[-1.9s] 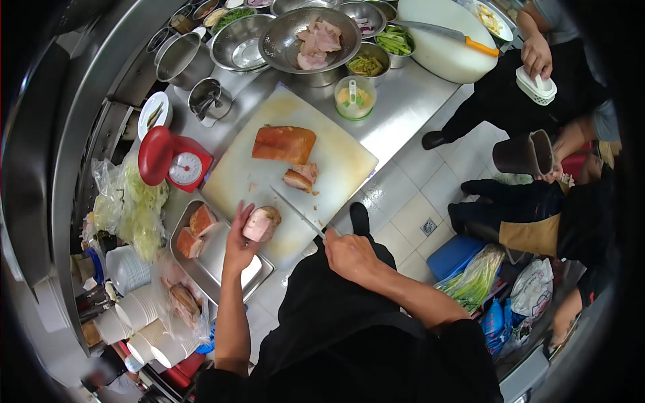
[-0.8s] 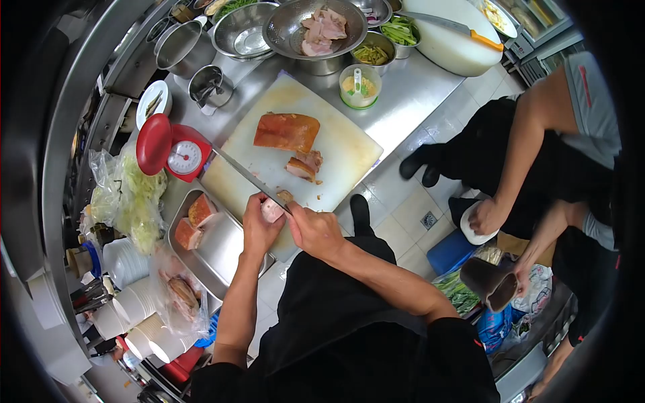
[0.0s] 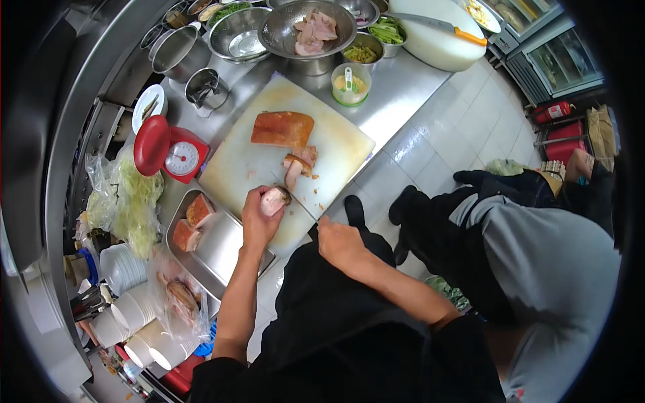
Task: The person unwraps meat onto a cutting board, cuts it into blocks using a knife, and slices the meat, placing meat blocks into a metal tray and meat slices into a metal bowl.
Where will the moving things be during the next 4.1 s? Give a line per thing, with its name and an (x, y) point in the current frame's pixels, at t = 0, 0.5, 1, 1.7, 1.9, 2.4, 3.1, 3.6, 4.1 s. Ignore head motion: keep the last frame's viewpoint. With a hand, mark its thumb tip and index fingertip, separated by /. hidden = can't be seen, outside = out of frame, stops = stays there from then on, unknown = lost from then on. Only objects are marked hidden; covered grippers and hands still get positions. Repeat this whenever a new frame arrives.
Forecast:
steel cleaver knife: (302, 207) (285, 190) (292, 196) (292, 197) (291, 197) (291, 196) (293, 195) (288, 197) (355, 173)
small pork belly block: (275, 199) (273, 202) (203, 222) (150, 144) (149, 146) (147, 144) (153, 213) (206, 227) (211, 224)
left hand: (282, 209)/(267, 193) (280, 208)/(265, 190) (206, 228)/(188, 218) (138, 143)/(121, 139) (138, 143)/(122, 138) (138, 135)/(120, 127) (139, 221)/(147, 204) (213, 236)/(188, 216) (310, 180)/(283, 156)
right hand: (325, 232)/(326, 230) (305, 215)/(311, 214) (315, 220)/(320, 217) (313, 217)/(322, 216) (312, 218)/(321, 217) (313, 218)/(322, 217) (314, 216)/(323, 214) (311, 216)/(320, 211) (367, 192)/(366, 202)

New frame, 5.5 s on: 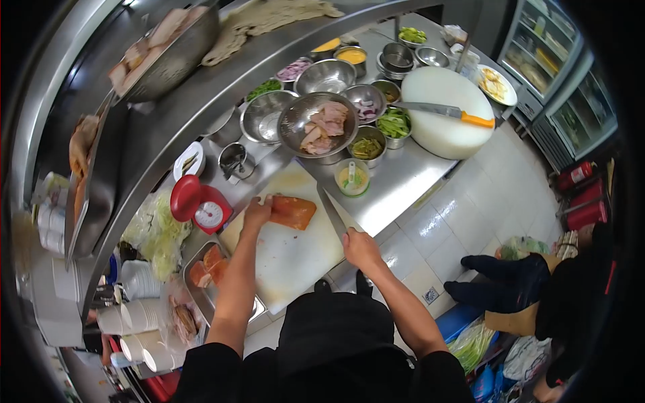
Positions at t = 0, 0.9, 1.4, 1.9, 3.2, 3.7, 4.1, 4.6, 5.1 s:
steel cleaver knife: (335, 216) (300, 255) (296, 243) (290, 257) (279, 251) (294, 246) (292, 252) (259, 257) (260, 259)
large pork belly slab: (290, 212) (293, 264) (292, 264) (264, 260) (270, 256) (243, 254) (273, 258) (264, 263) (265, 260)
left hand: (269, 194)/(262, 197) (284, 239)/(281, 235) (286, 241)/(279, 233) (247, 242)/(275, 247) (279, 269)/(262, 243) (231, 263)/(250, 242) (275, 274)/(260, 246) (238, 269)/(236, 255) (261, 263)/(258, 252)
right hand: (344, 236)/(349, 238) (316, 283)/(322, 278) (309, 269)/(314, 266) (307, 281)/(314, 278) (291, 280)/(294, 278) (309, 266)/(316, 264) (307, 272)/(314, 272) (277, 284)/(280, 279) (278, 283)/(281, 279)

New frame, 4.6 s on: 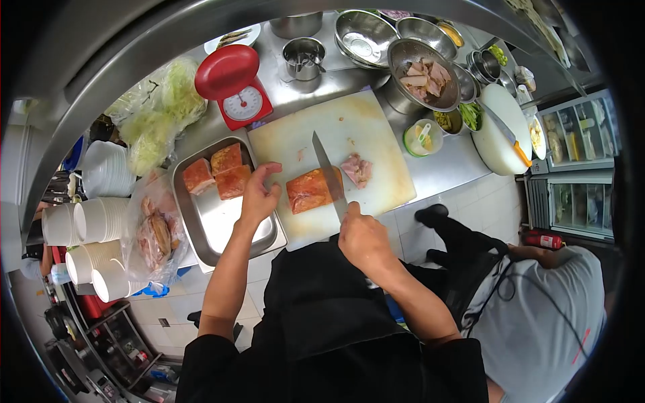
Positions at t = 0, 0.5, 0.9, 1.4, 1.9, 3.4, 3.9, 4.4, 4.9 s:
steel cleaver knife: (333, 181) (327, 183) (336, 178) (326, 178) (330, 192) (333, 189) (333, 189) (355, 187) (344, 198)
large pork belly slab: (314, 188) (318, 185) (317, 186) (321, 185) (325, 192) (231, 67) (230, 68) (295, 175) (323, 202)
left hand: (275, 186)/(279, 167) (311, 187)/(313, 173) (311, 210)/(301, 171) (313, 204)/(303, 169) (319, 204)/(312, 175) (248, 77)/(223, 44) (244, 79)/(228, 46) (287, 149)/(311, 166) (333, 220)/(316, 182)
right hand: (349, 222)/(353, 217) (344, 221)/(348, 216) (342, 217)/(346, 212) (335, 213)/(340, 209) (341, 225)/(346, 223) (345, 223)/(349, 217) (345, 223)/(348, 219) (367, 216)/(370, 213) (356, 235)/(361, 233)

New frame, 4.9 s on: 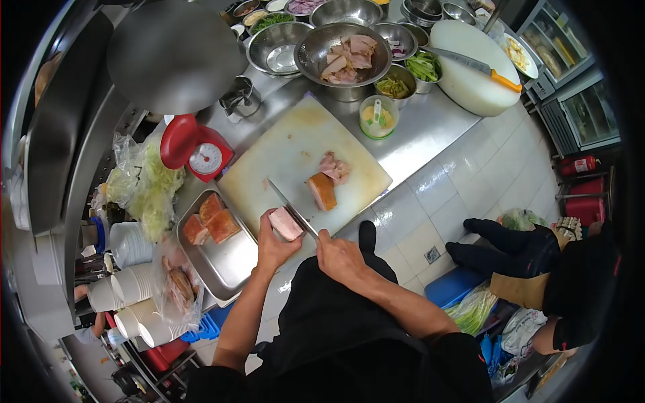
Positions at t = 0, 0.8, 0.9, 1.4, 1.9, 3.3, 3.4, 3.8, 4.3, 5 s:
large pork belly slab: (286, 223) (286, 223) (286, 224) (280, 225) (216, 209) (233, 182) (193, 148) (175, 138) stops
left hand: (301, 236)/(273, 207) (302, 237)/(276, 211) (303, 237)/(277, 211) (291, 238)/(271, 211) (191, 210)/(227, 185) (242, 199)/(231, 162) (202, 158)/(186, 136) (187, 135)/(167, 127) (189, 138)/(166, 124) (177, 133)/(169, 129)

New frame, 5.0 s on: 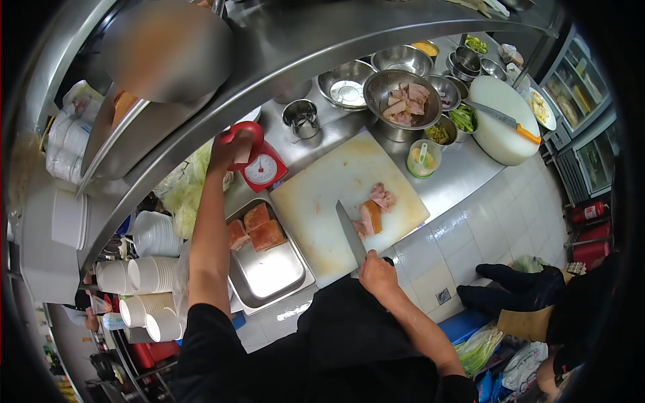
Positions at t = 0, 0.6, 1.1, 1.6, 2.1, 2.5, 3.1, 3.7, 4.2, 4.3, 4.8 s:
steel cleaver knife: (353, 236) (359, 233) (356, 248) (349, 243) (348, 234) (356, 240) (352, 221) (351, 243) stops
large pork belly slab: (241, 146) (336, 245) (343, 240) (341, 239) (342, 238) (341, 243) (339, 246) (286, 208) (236, 146) stops
left hand: (247, 137)/(235, 131) (330, 245)/(332, 229) (337, 244)/(340, 230) (337, 243)/(339, 232) (338, 244)/(340, 234) (337, 244)/(338, 230) (338, 260)/(332, 232) (295, 221)/(272, 206) (248, 147)/(222, 141) (248, 149)/(223, 140) (251, 149)/(223, 131)
right hand: (365, 261)/(372, 261) (373, 261)/(379, 259) (368, 277)/(375, 273) (360, 279)/(366, 274) (359, 269)/(363, 264) (367, 261)/(372, 260) (363, 263)/(369, 263) (366, 275)/(370, 270) stops

